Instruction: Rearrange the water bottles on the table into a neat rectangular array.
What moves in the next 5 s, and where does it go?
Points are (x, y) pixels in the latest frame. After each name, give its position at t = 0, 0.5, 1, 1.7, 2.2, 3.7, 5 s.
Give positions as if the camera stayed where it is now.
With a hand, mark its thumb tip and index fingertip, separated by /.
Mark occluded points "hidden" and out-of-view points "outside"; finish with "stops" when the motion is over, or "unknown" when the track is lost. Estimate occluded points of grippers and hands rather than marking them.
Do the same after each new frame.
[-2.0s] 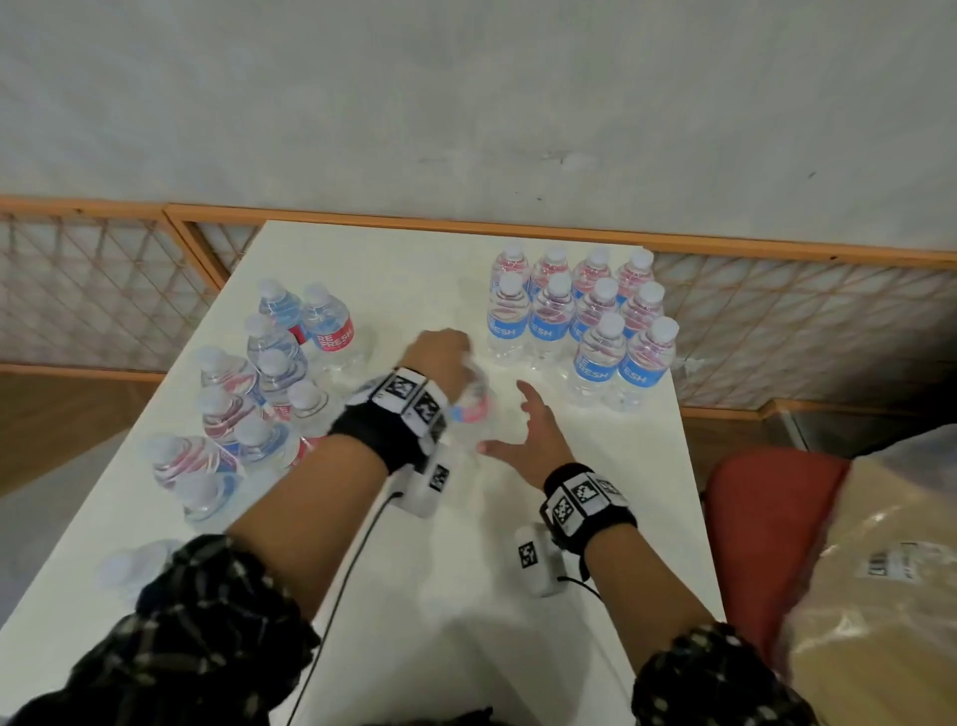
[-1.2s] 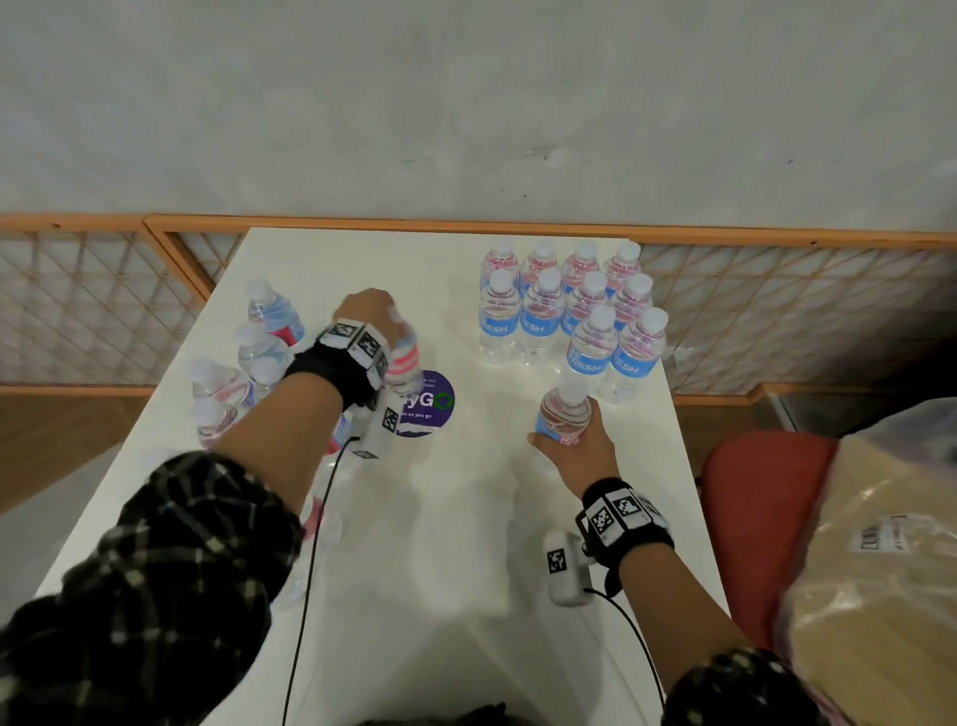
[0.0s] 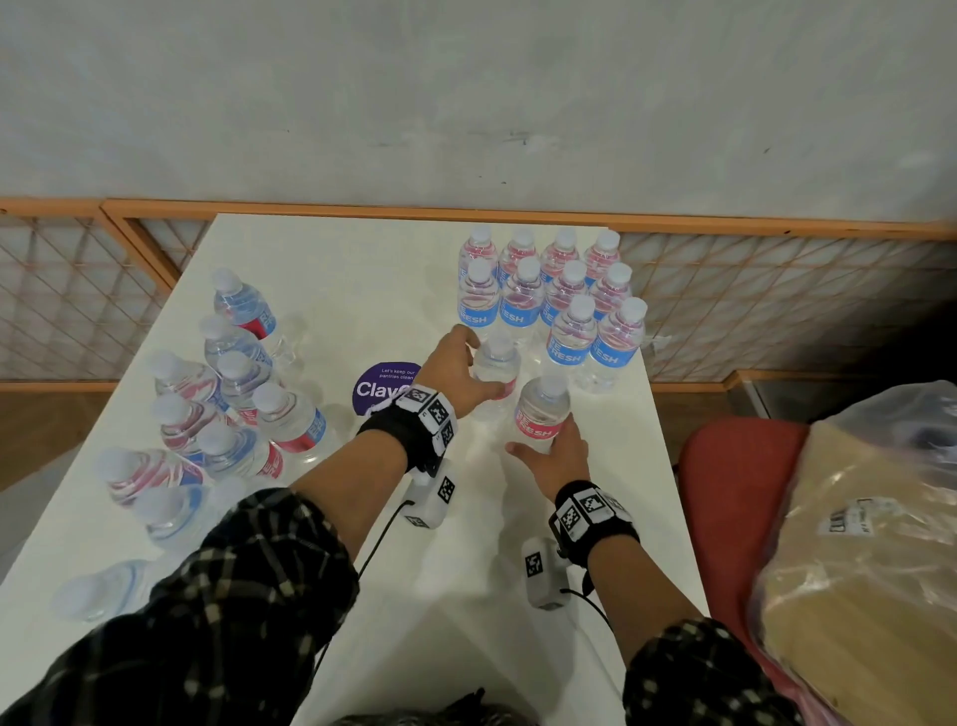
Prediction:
small water bottle: (540, 415) (543, 417) (547, 419) (524, 363) (523, 346) (526, 334) (526, 334)
small water bottle: (495, 370) (502, 370) (489, 375) (477, 358) (477, 344) (481, 335) (481, 335)
left hand: (511, 387)/(480, 347) (498, 405)/(483, 348) (506, 412)/(476, 363) (486, 391)/(463, 366) (487, 379)/(461, 358) (488, 367)/(466, 357) (321, 390)/(324, 348)
right hand: (502, 443)/(544, 412) (506, 449)/(561, 413) (517, 455)/(555, 418) (511, 397)/(541, 386) (510, 382)/(538, 389) (517, 367)/(523, 391) (505, 425)/(514, 416)

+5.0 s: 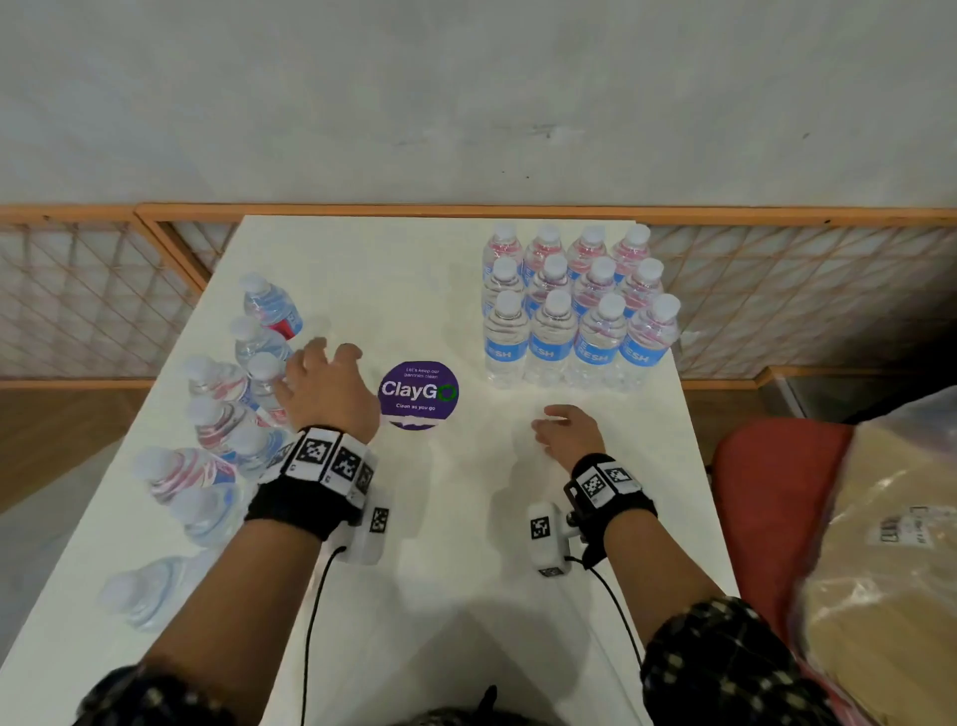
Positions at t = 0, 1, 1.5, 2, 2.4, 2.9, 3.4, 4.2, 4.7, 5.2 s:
small water bottle: hidden (567, 431) (577, 432) (630, 427) (651, 422) (667, 408) (666, 405) (659, 398) (650, 398) (653, 392)
small water bottle: (269, 382) (426, 407) (515, 422) (568, 404) (596, 402) (601, 392) (602, 396) (595, 381) (592, 387) (599, 382)
left hand: (349, 390)/(351, 348) (308, 357)/(295, 349) (523, 403)/(532, 379) (587, 423)/(573, 371) (610, 440)/(586, 376) (619, 428)/(583, 376) (615, 430)/(581, 373) (612, 418)/(578, 370) (612, 424)/(567, 375) (593, 420)/(574, 387)
right hand: (531, 425)/(541, 415) (534, 448)/(567, 411) (543, 449)/(579, 411) (605, 445)/(653, 411) (605, 436)/(665, 402) (621, 413)/(688, 382) (634, 411)/(687, 372) (636, 412)/(683, 346) (617, 433)/(657, 406) (625, 432)/(655, 413)

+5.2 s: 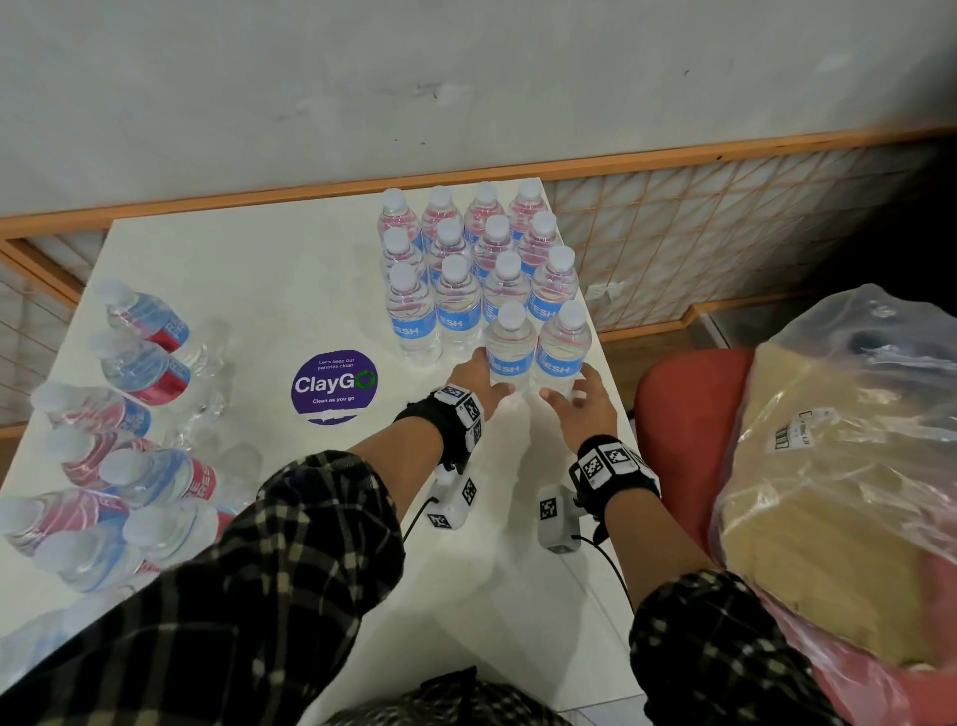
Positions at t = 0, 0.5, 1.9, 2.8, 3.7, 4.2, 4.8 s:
small water bottle: (176, 531) (176, 531) (176, 531) hidden (240, 544) (372, 503) (408, 427)
small water bottle: (102, 608) (102, 608) (102, 608) (102, 608) (200, 623) (358, 489) (386, 425)
left hand: (512, 383)/(491, 353) (523, 375)/(497, 350) (498, 436)/(480, 395) (186, 600)/(205, 545) (195, 633)/(216, 586) (366, 493)/(365, 453) (395, 426)/(387, 395)
right hand: (545, 390)/(573, 366) (549, 374)/(574, 351) (555, 421)/(578, 394) (370, 543)/(388, 512) (251, 540)/(282, 473) (423, 477)/(423, 399) (434, 377)/(467, 362)

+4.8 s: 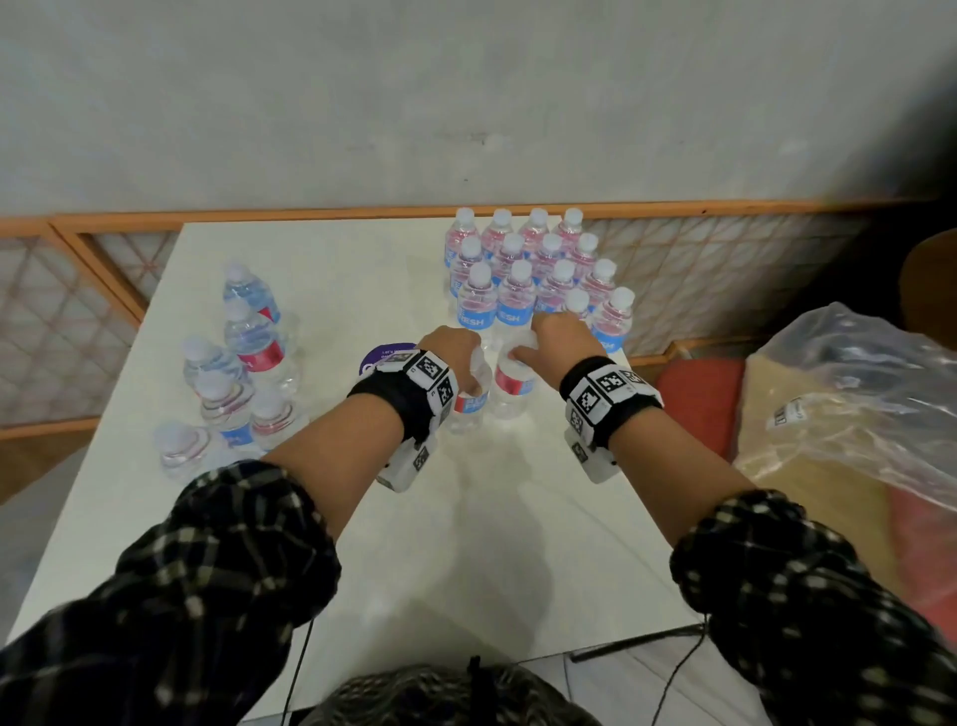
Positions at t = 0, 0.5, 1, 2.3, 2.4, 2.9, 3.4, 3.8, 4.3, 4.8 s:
small water bottle: (576, 307) (576, 307) (576, 307) (576, 307) (568, 329) stops
small water bottle: (514, 374) (523, 353) (526, 343) (532, 326) stops
small water bottle: (471, 389) (471, 378) (474, 358) (489, 336) stops
small water bottle: (254, 340) (254, 340) (254, 340) (254, 340) (254, 340) (254, 340) (333, 361) (397, 379) (567, 422) (576, 412)
small water bottle: (250, 293) (250, 293) (250, 293) (250, 293) (250, 293) (250, 293) (250, 293) (250, 293) (302, 316) (352, 337)
left hand: (479, 390)/(470, 366) (477, 380)/(470, 351) (472, 349)/(489, 311) (490, 326)/(489, 294) (487, 324)/(488, 293) (461, 289)/(470, 275) (277, 333)/(264, 304) (399, 359)/(399, 350) (306, 288)/(292, 261) (356, 316)/(349, 304)
right hand: (514, 350)/(538, 341) (523, 332)/(538, 317) (535, 323)/(531, 295) (589, 297)/(580, 273) (584, 309)/(573, 286) (564, 318)/(553, 278) (531, 303)/(521, 267) (466, 364)/(462, 326) (546, 425)/(567, 399) (556, 411)/(580, 385)

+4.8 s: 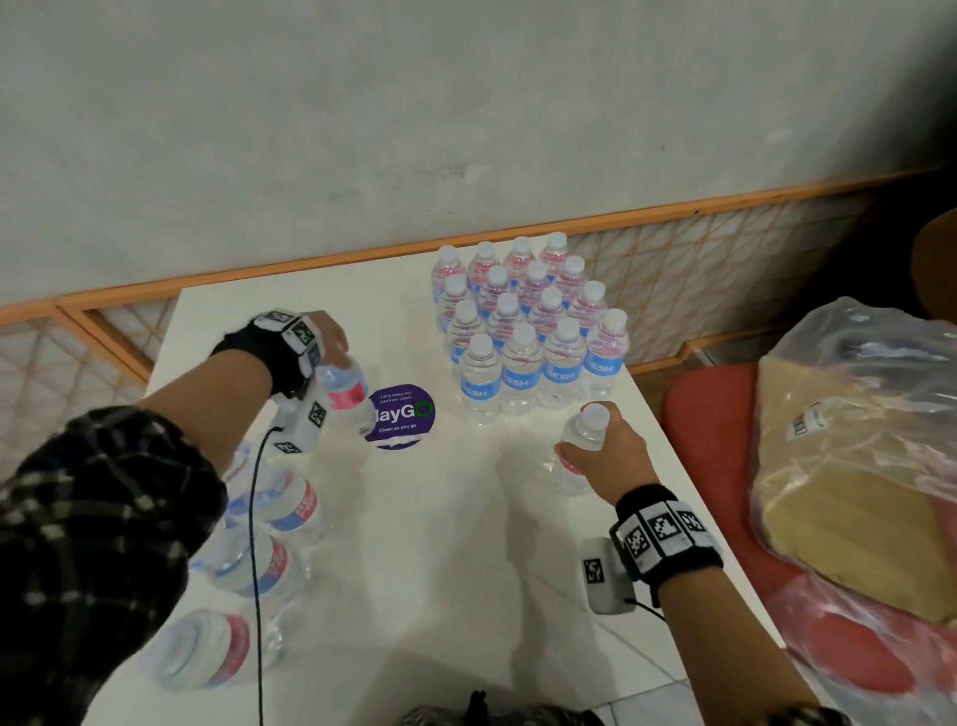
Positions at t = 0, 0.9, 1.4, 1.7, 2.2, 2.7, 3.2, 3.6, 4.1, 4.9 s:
small water bottle: (580, 445) (610, 436) (621, 429) (625, 422) (620, 419) (620, 407) (624, 399) (626, 392) stops
small water bottle: (345, 389) (516, 449) (516, 451) (516, 451) (518, 449) (535, 439) (553, 425) (561, 419) (585, 410) (583, 403)
left hand: (346, 370)/(338, 357) (532, 434)/(521, 421) (532, 434)/(520, 419) (533, 433)/(521, 418) (534, 431)/(520, 416) (556, 422)/(539, 411) (574, 408)/(554, 394) (581, 403)/(559, 390) (597, 409)/(592, 385) (599, 401)/(570, 369)
right hand: (557, 446)/(581, 416) (573, 448)/(614, 408) (594, 453)/(631, 406) (591, 433)/(643, 397) (587, 430)/(635, 388) (593, 438)/(621, 420) (593, 436)/(632, 413) (601, 428)/(627, 406) stops

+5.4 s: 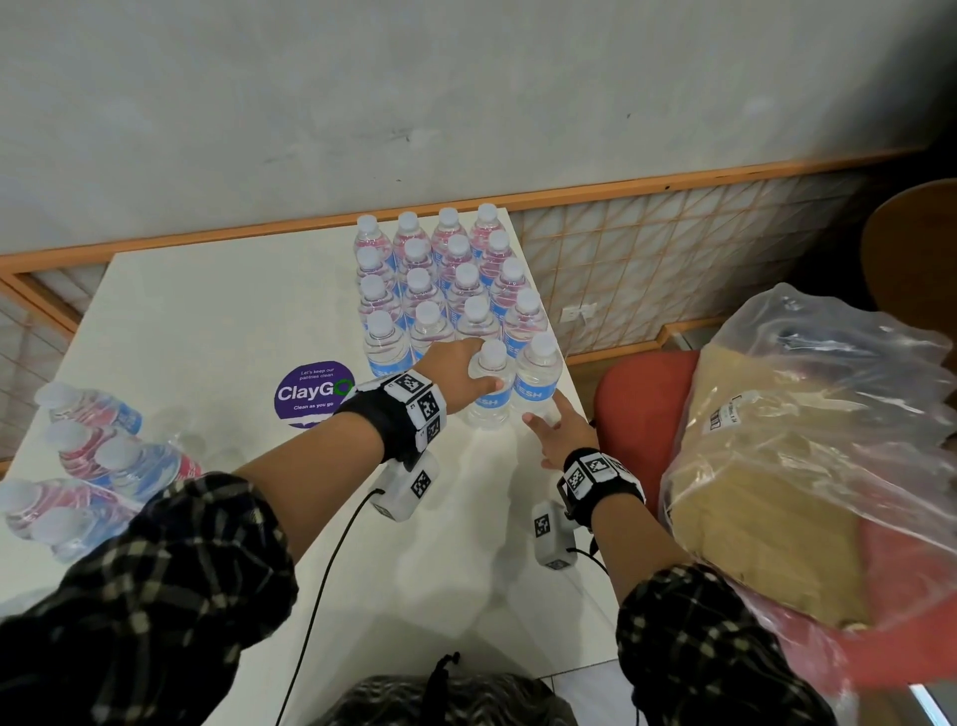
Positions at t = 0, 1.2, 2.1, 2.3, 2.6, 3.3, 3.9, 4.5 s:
small water bottle: (149, 467) (149, 467) (365, 471) (450, 462) (464, 459) (462, 457) (446, 457) (427, 422)
small water bottle: (88, 451) (88, 451) (88, 451) (88, 451) (88, 451) (265, 452) (375, 450) (359, 436)
left hand: (499, 381)/(487, 348) (410, 390)/(394, 358) (378, 432)/(365, 428) (465, 419)/(445, 423) (181, 399)/(130, 368) (251, 419)/(258, 414) (393, 447)/(391, 402) (376, 439)/(376, 393)
right hand: (522, 412)/(545, 385) (525, 428)/(551, 396) (498, 481)/(507, 450) (439, 517)/(459, 464) (434, 505)/(464, 470) (438, 507)/(457, 466) (455, 455)/(435, 410) (447, 408)/(428, 365)

